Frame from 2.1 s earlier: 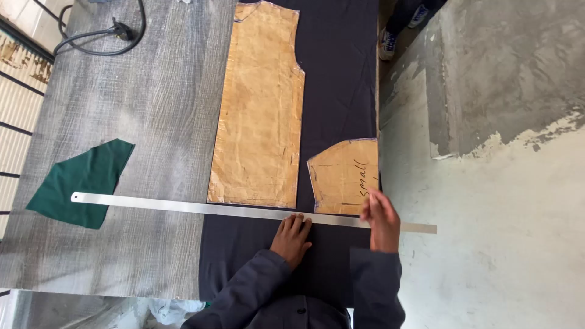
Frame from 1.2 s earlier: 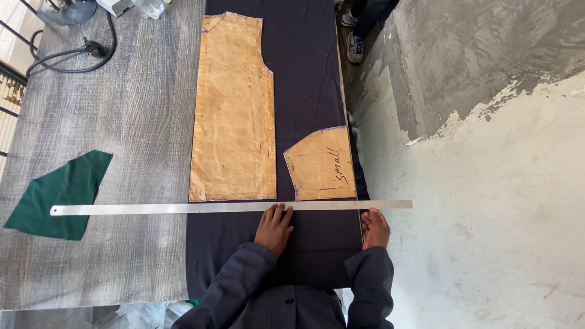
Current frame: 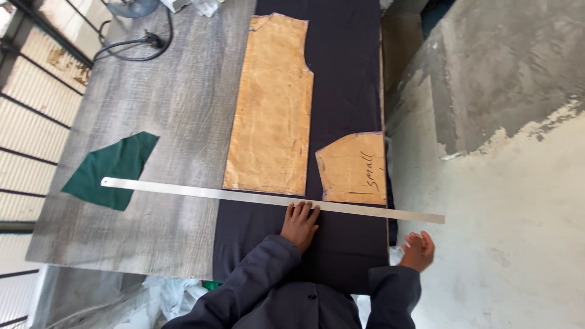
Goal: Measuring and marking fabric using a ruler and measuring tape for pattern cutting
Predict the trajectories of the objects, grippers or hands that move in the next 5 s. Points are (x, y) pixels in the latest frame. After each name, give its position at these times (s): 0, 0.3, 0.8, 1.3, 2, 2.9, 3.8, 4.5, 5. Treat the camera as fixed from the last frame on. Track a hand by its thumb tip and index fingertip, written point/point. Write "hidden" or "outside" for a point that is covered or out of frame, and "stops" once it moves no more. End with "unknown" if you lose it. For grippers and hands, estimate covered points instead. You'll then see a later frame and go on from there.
small pink tailor's chalk: (409, 238) (423, 235) (408, 228) (412, 231) (378, 222) (329, 211) stops
right hand: (417, 238)/(421, 233) (419, 236)/(423, 228) (399, 228)/(410, 223) (405, 230)/(413, 224) (380, 222)/(380, 221) (330, 211)/(329, 209) stops

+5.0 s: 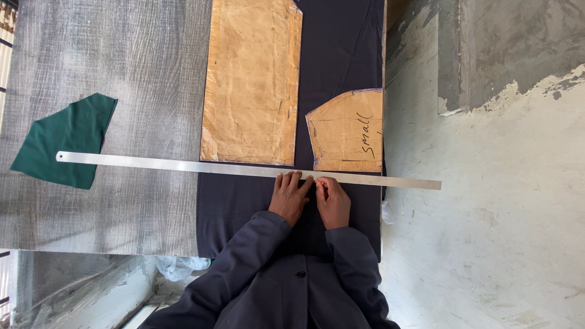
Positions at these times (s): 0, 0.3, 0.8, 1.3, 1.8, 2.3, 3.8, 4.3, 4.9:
small pink tailor's chalk: (318, 183) (321, 182) (319, 183) (323, 182) (338, 182) (354, 182) (418, 201) (320, 180) (316, 178)
left hand: (306, 199)/(311, 177) (308, 201)/(312, 178) (308, 201)/(312, 177) (308, 200)/(312, 176) (308, 200)/(312, 175) (309, 201)/(313, 175) (308, 200)/(311, 175) (308, 200)/(312, 175) (277, 182)/(271, 167)
right hand: (318, 184)/(320, 181) (319, 182)/(320, 180) (318, 183)/(320, 181) (323, 182)/(324, 181) (339, 182)/(340, 180) (354, 182)/(355, 181) (421, 202)/(421, 202) (322, 180)/(320, 176) (319, 180)/(320, 176)

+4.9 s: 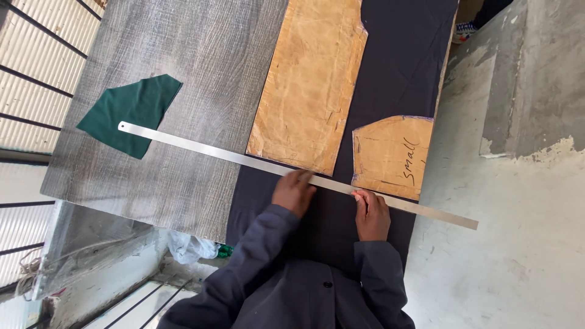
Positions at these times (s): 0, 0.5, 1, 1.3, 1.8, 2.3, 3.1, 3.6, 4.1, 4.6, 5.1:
long steel ruler: (291, 173) (289, 175) (279, 171) (274, 171) (254, 164) (255, 165) (250, 163) (237, 157) (239, 157) (234, 157) (252, 166)
small pink tailor's chalk: (356, 194) (354, 197) (351, 195) (318, 186) (235, 164) (230, 164) (247, 166) (240, 161) (232, 163) (230, 160) (240, 163)
left hand: (314, 189)/(311, 173) (271, 169)/(234, 159) (272, 172)/(233, 159) (271, 170)/(231, 158) (264, 175)/(229, 157) (259, 176)/(230, 157) (264, 175)/(227, 156) (265, 172)/(227, 155) (266, 173)/(227, 156) (267, 177)/(227, 157) (267, 172)/(227, 158)
right hand: (358, 196)/(360, 193) (357, 197)/(358, 194) (354, 196)/(354, 192) (318, 188)/(318, 183) (236, 167)/(233, 163) (233, 166)/(230, 166) (249, 168)/(248, 168) (245, 163)/(247, 163) (235, 165)/(233, 162) (234, 163)/(231, 162) (240, 163)/(241, 160)

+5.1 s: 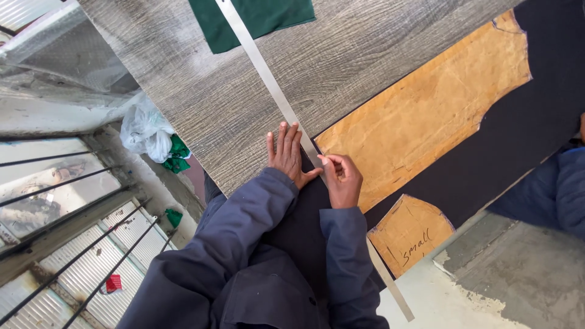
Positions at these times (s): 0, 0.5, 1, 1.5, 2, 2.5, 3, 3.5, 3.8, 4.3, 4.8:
long steel ruler: (314, 158) (317, 162) (315, 160) (312, 152) (312, 155) (317, 161) (319, 163) (318, 166) (317, 166) (320, 172) (326, 178)
small pink tailor's chalk: (321, 157) (323, 169) (323, 168) (307, 159) (311, 161) (322, 177) (334, 193) (348, 210) (376, 249) (391, 283) (354, 224)
left hand: (321, 173)/(300, 132) (322, 171)/(301, 133) (303, 141)/(293, 123) (303, 141)/(295, 116) (303, 141)/(294, 116) (302, 139)/(294, 119) (303, 139)/(295, 122) stops
right hand: (322, 159)/(324, 155) (326, 168)/(327, 165) (326, 169)/(327, 167) (306, 159)/(312, 161) (311, 162)/(315, 164) (323, 179)/(327, 180) (336, 196)/(339, 198) (352, 213)/(352, 211) (376, 252)/(382, 253) (391, 288)/(394, 285) (355, 229)/(360, 225)

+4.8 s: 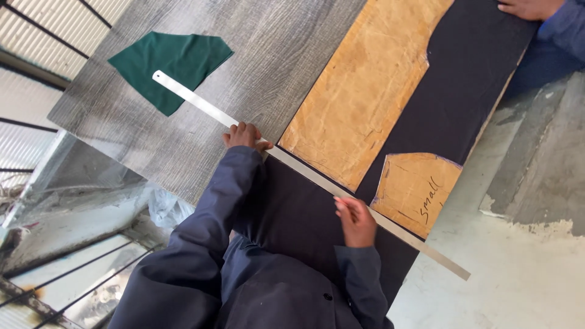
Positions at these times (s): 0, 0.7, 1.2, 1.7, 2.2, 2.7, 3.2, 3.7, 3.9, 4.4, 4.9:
long steel ruler: (306, 172) (287, 155) (287, 159) (278, 157) (277, 158) (279, 157) (277, 153) (278, 157) (278, 157) (278, 157) (276, 153)
small pink tailor's chalk: (336, 198) (258, 150) (267, 153) (274, 149) (272, 148) (271, 151) (265, 151) (288, 158) (289, 165) (291, 161) (265, 151)
left hand: (271, 147)/(257, 139) (274, 149)/(256, 132) (270, 149)/(254, 135) (276, 162)/(261, 142) (290, 176)/(259, 142) (292, 177)/(265, 148) (291, 176)/(267, 146) (293, 173)/(264, 147) (293, 173)/(263, 147) (300, 172)/(262, 147) (272, 159)/(255, 140)
right hand: (338, 203)/(343, 197) (259, 151)/(261, 151) (270, 150)/(268, 150) (276, 148)/(276, 149) (276, 147)/(275, 147) (274, 150)/(275, 150) (265, 153)/(269, 153) (291, 151)/(292, 151) (292, 163)/(293, 162) (296, 159)/(296, 157) (265, 150)/(268, 150)

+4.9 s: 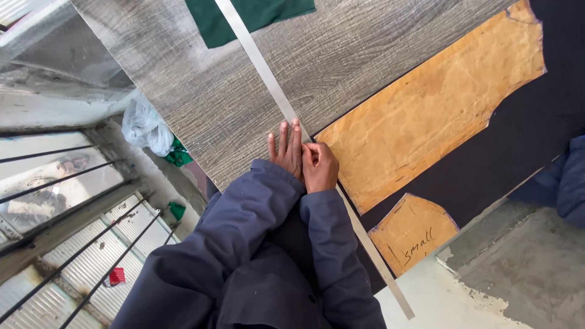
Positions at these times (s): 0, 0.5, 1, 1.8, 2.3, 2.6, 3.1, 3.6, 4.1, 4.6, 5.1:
long steel ruler: (312, 151) (312, 153) (310, 148) (308, 152) (316, 162) (327, 177) (314, 176) (305, 233) (303, 222) (332, 236) (332, 188)
small pink tailor's chalk: (304, 145) (316, 168) (305, 139) (306, 139) (357, 249) (382, 289) (386, 295) (394, 321) outside outside (400, 300)
left hand: (303, 153)/(298, 129) (319, 171)/(295, 128) (321, 171)/(296, 127) (323, 178)/(296, 128) (321, 183)/(294, 131) (280, 154)/(289, 126) (288, 143)/(290, 143) (287, 204)/(282, 213) (273, 188)/(231, 139) (317, 225)/(326, 214) (255, 169)/(259, 164)
right hand: (305, 146)/(308, 146) (317, 168)/(320, 168) (305, 140)/(308, 142) (307, 139)/(308, 139) (366, 253)/(363, 253) (385, 297)/(386, 289) (391, 308)/(388, 304) (391, 328)/outside outside outside (403, 307)/(401, 299)

